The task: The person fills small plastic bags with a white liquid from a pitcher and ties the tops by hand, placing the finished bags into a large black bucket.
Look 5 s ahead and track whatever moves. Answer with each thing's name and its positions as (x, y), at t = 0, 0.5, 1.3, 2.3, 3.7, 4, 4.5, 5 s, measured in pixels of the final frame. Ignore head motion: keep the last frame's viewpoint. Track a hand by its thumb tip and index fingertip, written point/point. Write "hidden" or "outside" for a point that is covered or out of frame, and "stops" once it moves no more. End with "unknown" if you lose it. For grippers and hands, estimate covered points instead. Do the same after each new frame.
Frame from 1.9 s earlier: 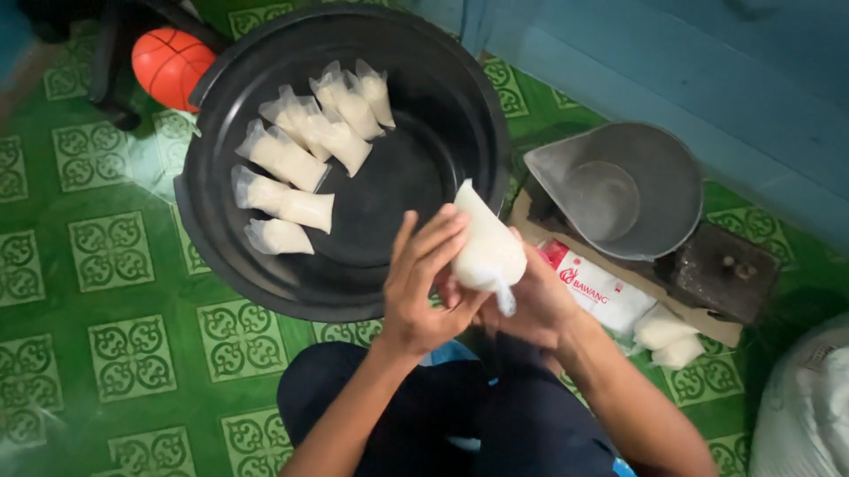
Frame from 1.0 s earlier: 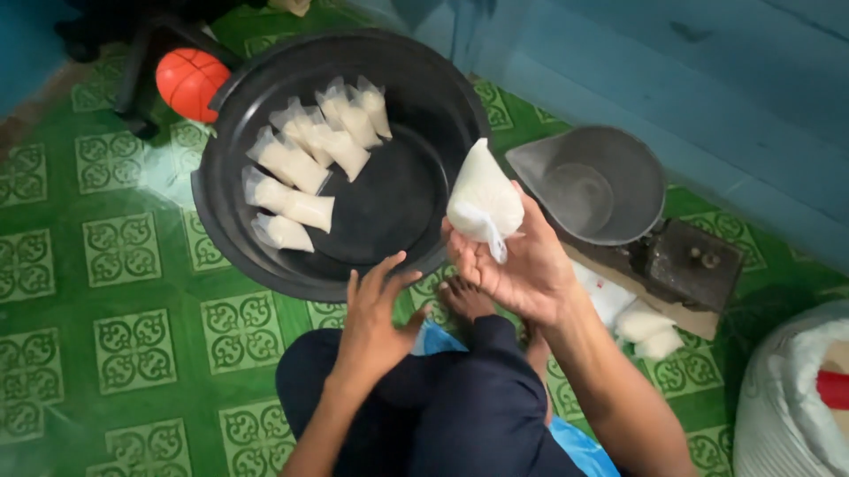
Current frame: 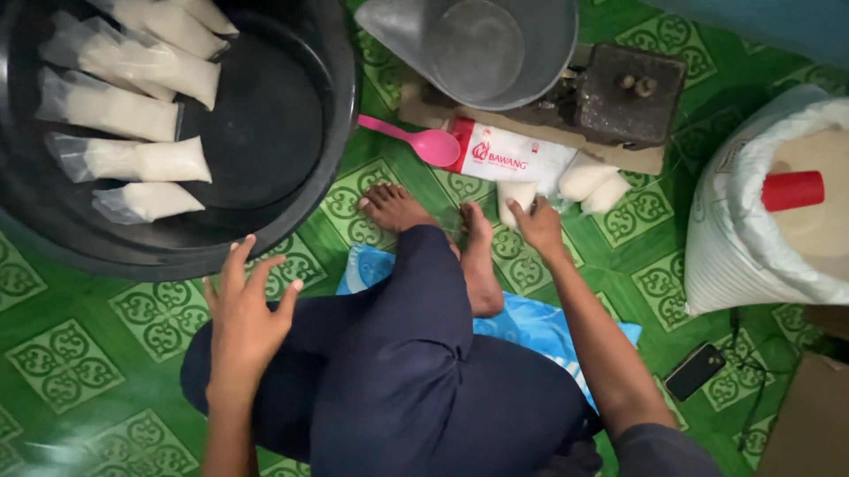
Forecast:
small plastic bag with white filling: (168, 160) (168, 160) (155, 168) (176, 142) (334, 169) (318, 178) (319, 181) (331, 182)
left hand: (299, 285)/(283, 262) (261, 254)/(250, 236) (70, 176)/(48, 140) (123, 143)/(75, 109) (333, 209)/(294, 150) (329, 213)/(284, 157) (329, 218)/(284, 162) (334, 220)/(288, 164)
right hand: (508, 197)/(528, 203) (363, 150)/(376, 123) (156, 151)/(155, 151) (196, 134)/(184, 134) (291, 127)/(285, 121) (327, 218)/(293, 171) (303, 197)/(313, 181) (326, 223)/(275, 179)

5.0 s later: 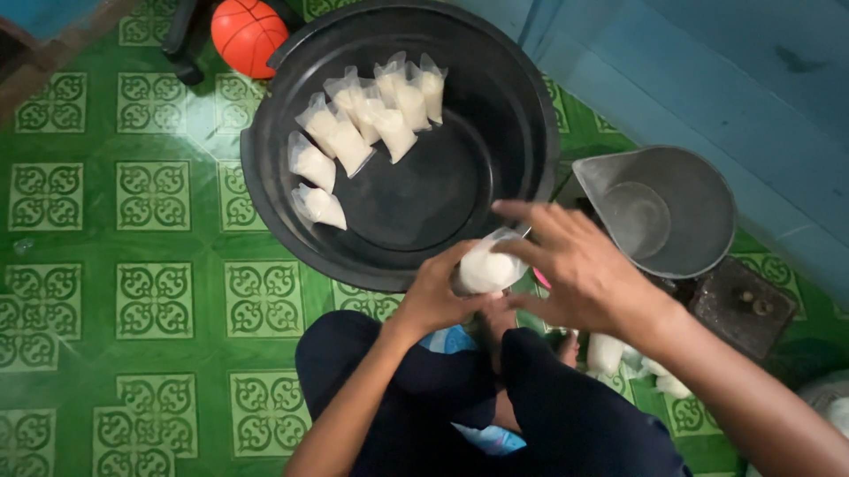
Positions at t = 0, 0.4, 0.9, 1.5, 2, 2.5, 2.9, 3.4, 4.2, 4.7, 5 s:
small plastic bag with white filling: (488, 268) (488, 281) (497, 279) (494, 285) (500, 304) (501, 322) (509, 330) (523, 294) (492, 282) (501, 301) (495, 299)
left hand: (501, 302)/(486, 245) (507, 325)/(501, 258) (520, 311)/(504, 248) (517, 315)/(505, 273) (516, 331)/(512, 292) (528, 354)/(517, 324) (525, 360)/(521, 319) (531, 331)/(524, 266) (509, 315)/(497, 263) (523, 337)/(512, 278) (536, 327)/(517, 273)
right hand: (510, 304)/(497, 256) (518, 286)/(530, 290) (548, 314)/(509, 246) (558, 300)/(537, 275) (515, 338)/(546, 305) (546, 335)/(566, 326) (578, 330)/(602, 326) (548, 276)/(537, 289) outside/(630, 436) (524, 285)/(525, 280) (503, 272)/(507, 275)

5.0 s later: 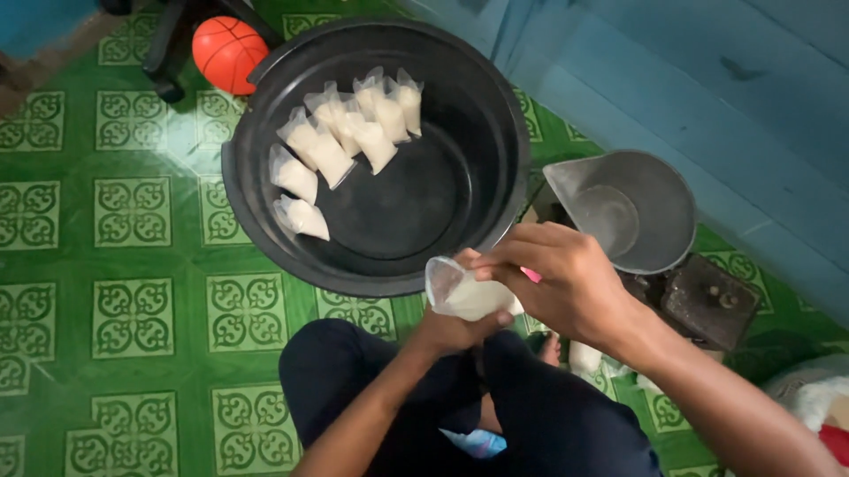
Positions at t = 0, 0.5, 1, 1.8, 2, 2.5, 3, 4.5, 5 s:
small plastic bag with white filling: (471, 294) (480, 298) (475, 307) (499, 304) (499, 301) (494, 293) (497, 335) (479, 257) (489, 266)
left hand: (513, 322)/(493, 271) (509, 320)/(487, 286) (503, 330)/(492, 304) (517, 330)/(499, 295) (521, 326)/(504, 289) (517, 320)/(490, 300) (520, 360)/(499, 330) (473, 246)/(474, 243) (475, 263)/(469, 241)
right hand: (476, 265)/(480, 268) (514, 332)/(520, 247) (530, 318)/(542, 321) (538, 348)/(523, 259) (506, 275)/(517, 273) (506, 337)/(517, 272) (522, 323)/(540, 316) (501, 243)/(505, 241) (495, 251)/(505, 249)

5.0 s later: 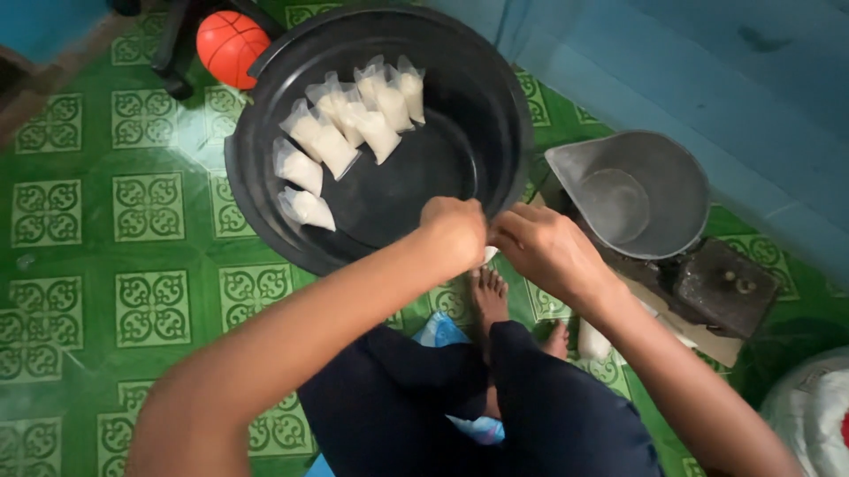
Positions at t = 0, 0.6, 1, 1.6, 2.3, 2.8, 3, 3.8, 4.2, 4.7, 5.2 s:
small plastic bag with white filling: (488, 253) (488, 248) (488, 267) (475, 277) (482, 287) (486, 316) (484, 300) (488, 278) (490, 262) (483, 198) (517, 309)
left hand: (476, 251)/(470, 229) (465, 260)/(463, 252) (463, 273)/(464, 252) (453, 260)/(450, 272) (450, 288)/(441, 309) (485, 294)/(455, 319) (469, 294)/(458, 301) (546, 339)/(571, 302) (448, 275)/(452, 274) (477, 181)/(460, 205) (499, 270)/(486, 267)
right hand: (491, 238)/(501, 235) (481, 276)/(483, 227) (494, 256)/(494, 234) (492, 272)/(510, 280) (513, 293)/(525, 296) (513, 306)/(551, 326) (507, 295)/(534, 321) (541, 237)/(526, 264) (521, 246)/(534, 250) (510, 214)/(509, 219) (540, 241)/(512, 254)

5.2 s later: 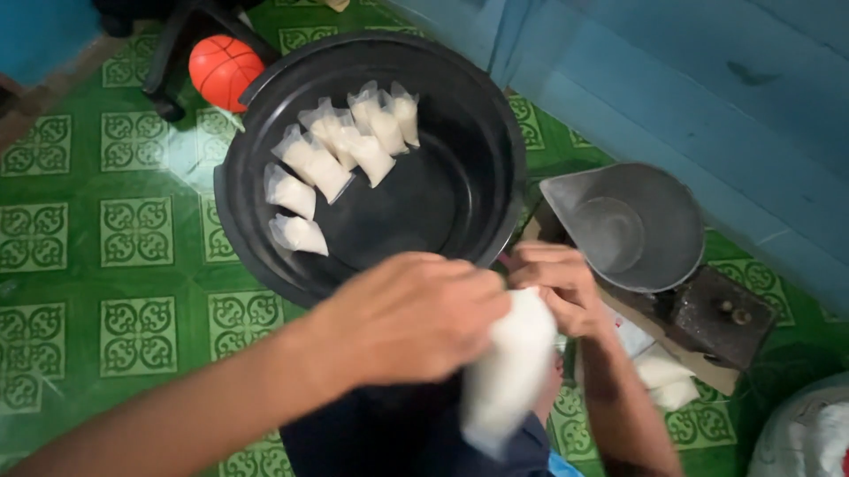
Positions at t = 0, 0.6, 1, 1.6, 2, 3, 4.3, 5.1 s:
small plastic bag with white filling: (508, 364) (461, 286) (462, 276) (458, 282) (455, 285) (449, 287) (446, 278) (450, 296)
left hand: (489, 327)/(476, 321) (443, 270)/(438, 293) (456, 281)/(446, 285) (461, 276)/(448, 270) (459, 275)/(454, 273) (459, 275)/(460, 266) (438, 273)/(442, 273) (435, 273)/(434, 290)
right hand: (532, 291)/(504, 299) (489, 259)/(495, 281) (470, 265)/(472, 278) (470, 268)/(478, 254) (458, 282)/(459, 262) (454, 282)/(454, 284) (455, 293)/(455, 289) (477, 290)/(476, 302)

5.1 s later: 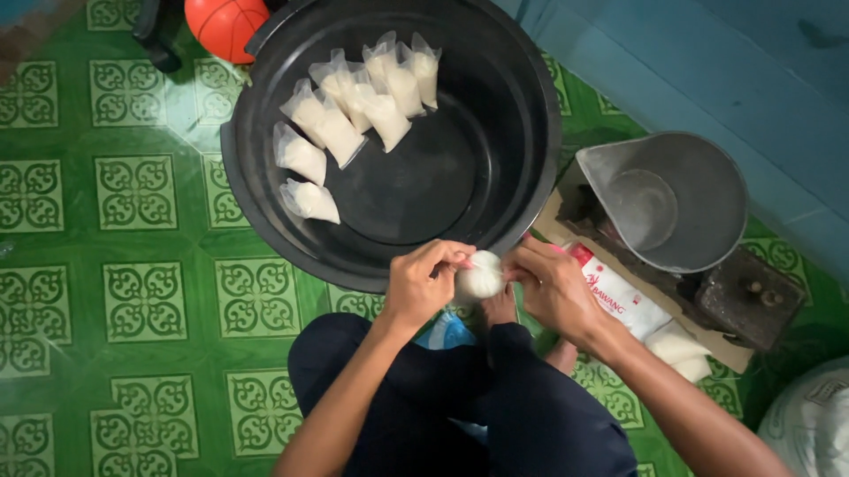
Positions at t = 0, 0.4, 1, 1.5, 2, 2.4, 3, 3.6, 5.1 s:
small plastic bag with white filling: (480, 274) (489, 272) (493, 269) (497, 264) (491, 264) (493, 267) (493, 263) (497, 255) (487, 252)
left hand: (466, 249)/(466, 268) (481, 262)/(473, 272) (497, 252)/(464, 240) (504, 249)/(496, 252) (483, 249)/(494, 249) (482, 249)/(468, 230) (491, 264)/(480, 220) (494, 270)/(497, 239) (483, 256)/(481, 236)
right hand: (508, 268)/(506, 281) (502, 266)/(509, 263) (501, 244)/(507, 232) (499, 228)/(515, 229) (494, 247)/(491, 237) (490, 250)/(493, 239) (517, 246)/(496, 256) (504, 271)/(504, 272) (506, 253)/(501, 248)

